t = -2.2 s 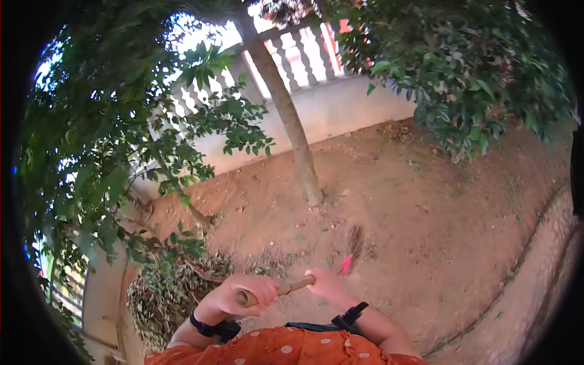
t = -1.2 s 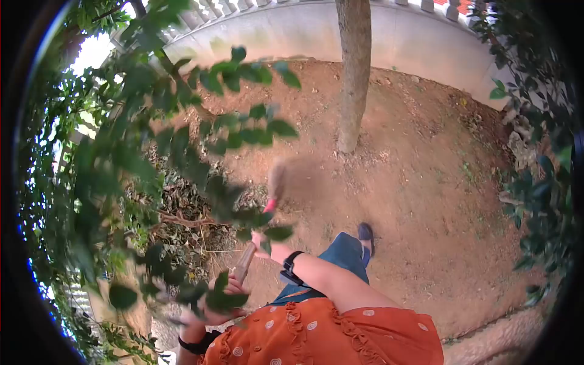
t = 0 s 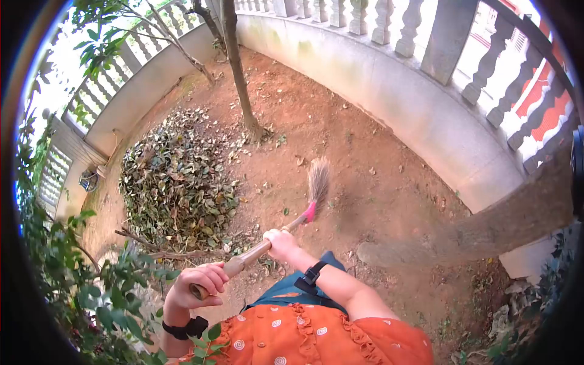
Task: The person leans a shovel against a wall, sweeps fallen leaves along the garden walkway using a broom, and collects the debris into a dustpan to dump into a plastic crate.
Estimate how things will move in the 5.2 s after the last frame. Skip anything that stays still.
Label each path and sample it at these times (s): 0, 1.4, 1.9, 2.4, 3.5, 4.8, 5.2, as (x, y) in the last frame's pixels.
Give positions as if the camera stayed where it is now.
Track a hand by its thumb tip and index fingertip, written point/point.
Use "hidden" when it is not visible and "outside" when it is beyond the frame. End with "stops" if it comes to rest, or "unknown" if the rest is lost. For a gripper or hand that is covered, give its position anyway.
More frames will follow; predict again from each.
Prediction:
bamboo-handled straw broom with pink collar: (294, 225) (263, 134) (296, 102) (253, 111) (215, 192) (207, 143) (238, 100)
left hand: (224, 302)/(215, 293) (258, 149)/(252, 140) (265, 109)/(260, 108) (247, 104)/(240, 103) (267, 233)/(259, 245) (246, 188)/(235, 199) (212, 127)/(200, 133)
right hand: (268, 243)/(266, 239) (253, 176)/(249, 172) (298, 136)/(295, 133) (262, 146)/(257, 146) (243, 213)/(242, 216) (232, 172)/(231, 173) (247, 135)/(244, 137)

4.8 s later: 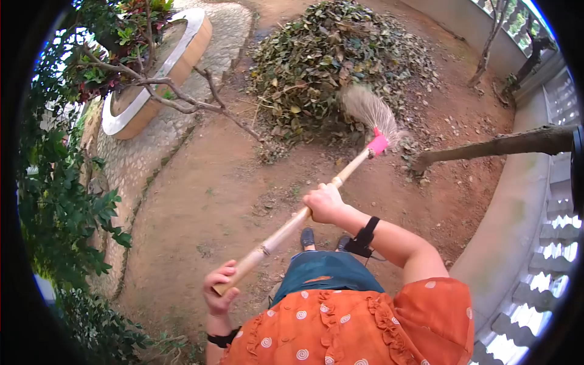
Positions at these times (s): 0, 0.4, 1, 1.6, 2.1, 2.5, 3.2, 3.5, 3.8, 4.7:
bamboo-handled straw broom with pink collar: (347, 172) (416, 219) (424, 206) (411, 181) (449, 167) (434, 118) (441, 65) (445, 50) (431, 53) (321, 135)
left hand: (242, 289)/(229, 276) (288, 279)/(281, 253) (382, 229)/(375, 217) (432, 250)/(436, 242) (458, 243)/(458, 243) (454, 159)/(455, 153) (471, 81)/(470, 76) (480, 46)/(478, 49) (508, 89)/(500, 66) (331, 226)/(317, 227)
right hand: (315, 209)/(314, 205) (366, 228)/(363, 222) (378, 207)/(373, 204) (363, 182)/(368, 176) (401, 170)/(407, 171) (399, 133)/(403, 132) (413, 89)/(418, 88) (418, 82)/(423, 79) (414, 104)/(412, 97) (323, 174)/(319, 175)

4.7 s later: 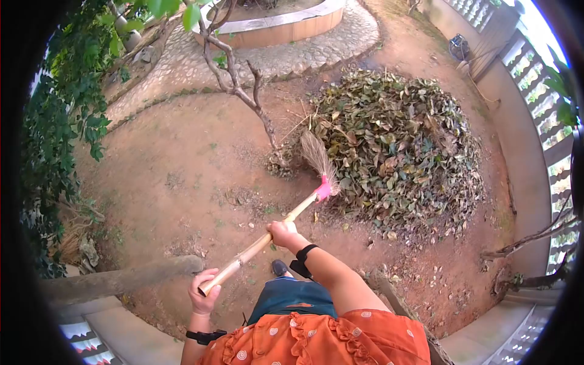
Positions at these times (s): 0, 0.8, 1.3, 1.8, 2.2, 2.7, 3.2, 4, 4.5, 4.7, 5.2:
bamboo-handled straw broom with pink collar: (297, 212) (385, 204) (301, 258) (353, 247) (374, 253) (335, 286) (230, 256) (125, 169) (111, 140) (116, 118) (128, 59)
left hand: (220, 284)/(212, 275) (253, 294)/(247, 281) (186, 348)/(178, 336) (262, 330)/(257, 322) (249, 327)/(251, 317) (215, 312)/(218, 301) (170, 267)/(171, 256) (108, 173)/(110, 169) (101, 131)/(107, 129) (109, 105)/(114, 103) (109, 60)/(110, 59)
right hand: (275, 235)/(273, 232) (338, 232)/(337, 227) (262, 294)/(258, 291) (319, 283)/(317, 280) (326, 289)/(320, 286) (292, 295)/(295, 287) (253, 250)/(264, 242) (138, 173)/(148, 169) (117, 150)/(127, 151) (120, 130)/(127, 131) (131, 72)/(134, 72)

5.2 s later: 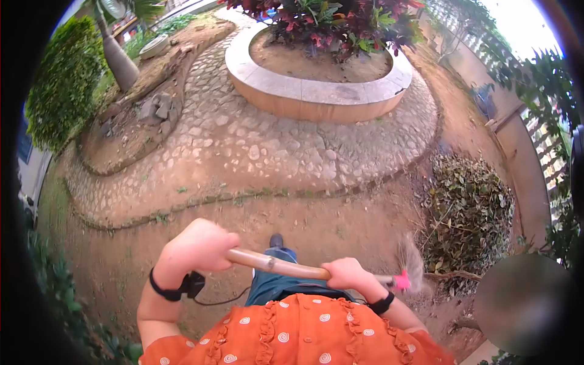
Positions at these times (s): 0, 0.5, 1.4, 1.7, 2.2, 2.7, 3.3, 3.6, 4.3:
bamboo-handled straw broom with pink collar: (361, 278) (287, 119) (358, 82) (359, 78) (396, 71) (428, 66) (431, 59) (439, 50) (453, 60)
left hand: (229, 262)/(226, 251) (194, 134)/(189, 118) (307, 53)/(304, 47) (321, 49)/(315, 47) (357, 41)/(356, 39) (404, 34)/(403, 33) (432, 37)/(430, 36) (438, 34)/(436, 32) (458, 48)/(457, 47)
right hand: (330, 278)/(327, 272) (256, 147)/(252, 146) (331, 96)/(326, 95) (336, 88)/(333, 89) (375, 77)/(372, 78) (409, 70)/(408, 70) (417, 67)/(417, 67) (424, 57)/(426, 59) (439, 65)/(439, 65)

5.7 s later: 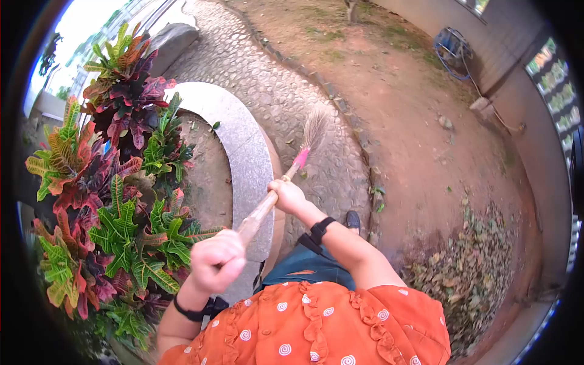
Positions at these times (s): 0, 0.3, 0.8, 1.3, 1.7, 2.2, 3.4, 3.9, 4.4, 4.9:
bamboo-handled straw broom with pink collar: (288, 176) (329, 157) (341, 152) (290, 77) (264, 46) outside (197, 4) (180, 17) (171, 11) (159, 24)
left hand: (238, 255)/(230, 266) (163, 251)/(169, 294) (278, 153)/(262, 196) (178, 112)/(161, 133) (188, 52)/(179, 66) (235, 9)/outside (212, 4)/(211, 3) (192, 24)/(191, 24) (184, 12)/(184, 11) (170, 30)/(167, 30)
right hand: (274, 194)/(271, 190) (290, 210)/(281, 207) (329, 199)/(316, 200) (285, 134)/(275, 138) (269, 93)/(262, 95) outside outside outside outside (169, 6)/(168, 6)

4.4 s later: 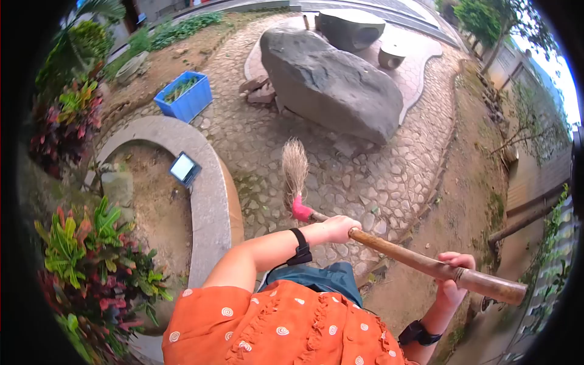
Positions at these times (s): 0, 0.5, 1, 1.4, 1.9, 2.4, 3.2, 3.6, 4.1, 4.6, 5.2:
bamboo-handled straw broom with pink collar: (328, 222) (323, 131) (388, 144) (411, 134) (385, 204) (379, 195) (273, 313) (303, 305) (294, 159) (303, 181) (315, 237)
left hand: (350, 236)/(355, 231) (326, 159)/(328, 146) (395, 184)/(397, 183) (396, 170)/(399, 171) (341, 224)/(343, 230) (338, 210)/(340, 215) (259, 283)/(249, 317) (330, 306)/(332, 318) (342, 184)/(330, 209) (357, 169)/(353, 176) (377, 262)/(374, 273)
right hand: (447, 283)/(454, 259) (380, 150)/(382, 144) (438, 166)/(443, 166) (421, 146)/(431, 149) (369, 170)/(385, 186) (332, 200)/(342, 213) (257, 294)/(254, 317) (321, 298)/(304, 319) (309, 209)/(301, 210) (321, 218)/(316, 221) (329, 256)/(326, 257)

